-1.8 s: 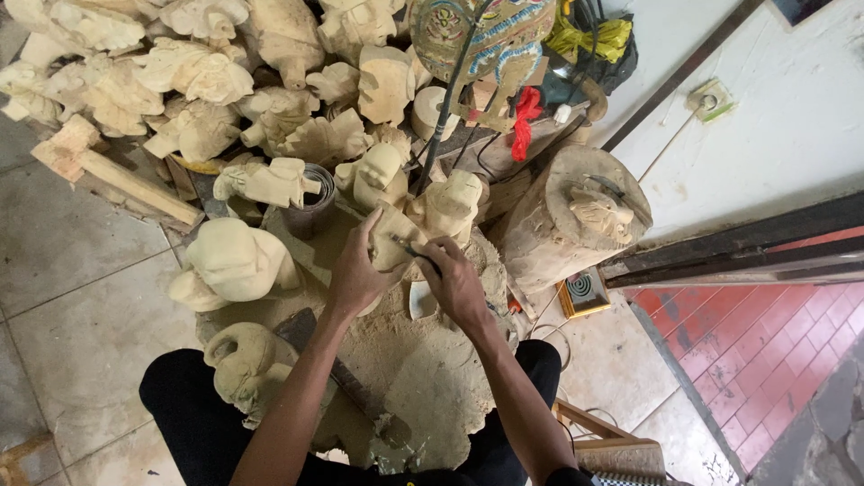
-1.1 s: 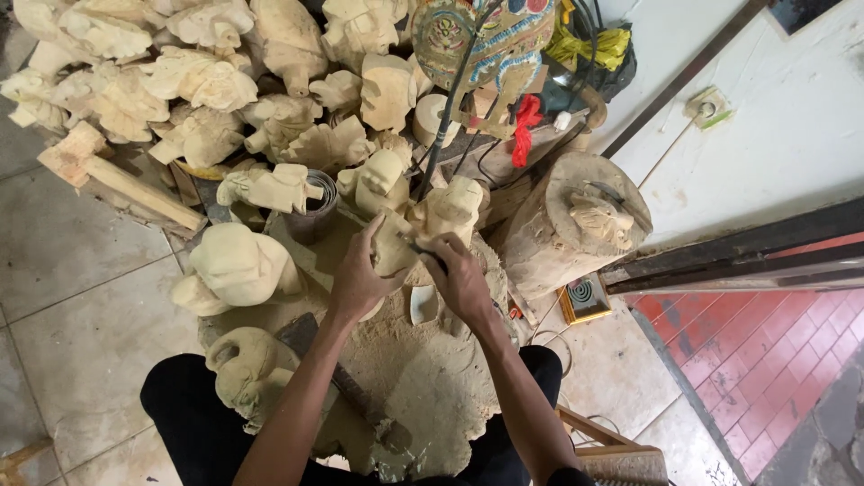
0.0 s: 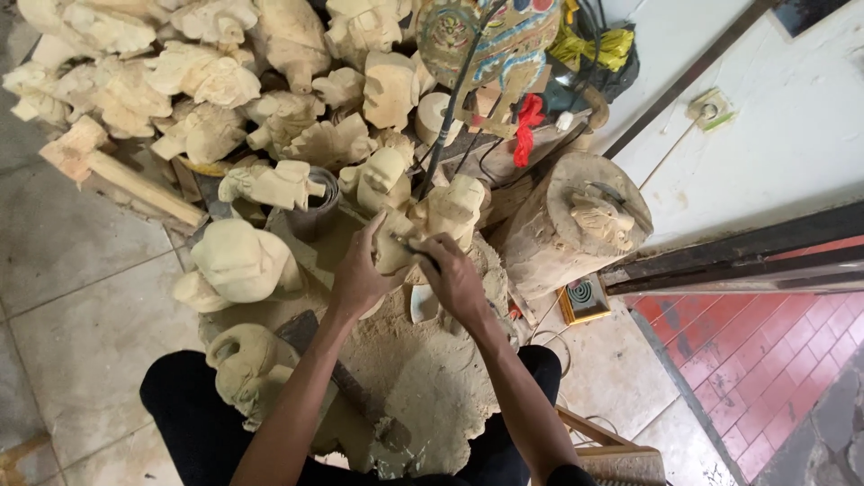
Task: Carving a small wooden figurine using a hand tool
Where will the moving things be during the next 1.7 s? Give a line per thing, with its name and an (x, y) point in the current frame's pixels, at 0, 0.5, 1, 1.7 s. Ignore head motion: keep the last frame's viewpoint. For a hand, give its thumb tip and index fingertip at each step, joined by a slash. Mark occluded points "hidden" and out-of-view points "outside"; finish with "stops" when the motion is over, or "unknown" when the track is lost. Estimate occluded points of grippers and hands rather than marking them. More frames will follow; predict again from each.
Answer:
right hand: (416, 257)/(413, 255) (424, 248)/(422, 240) (413, 246)/(416, 229) (418, 247)/(424, 245)

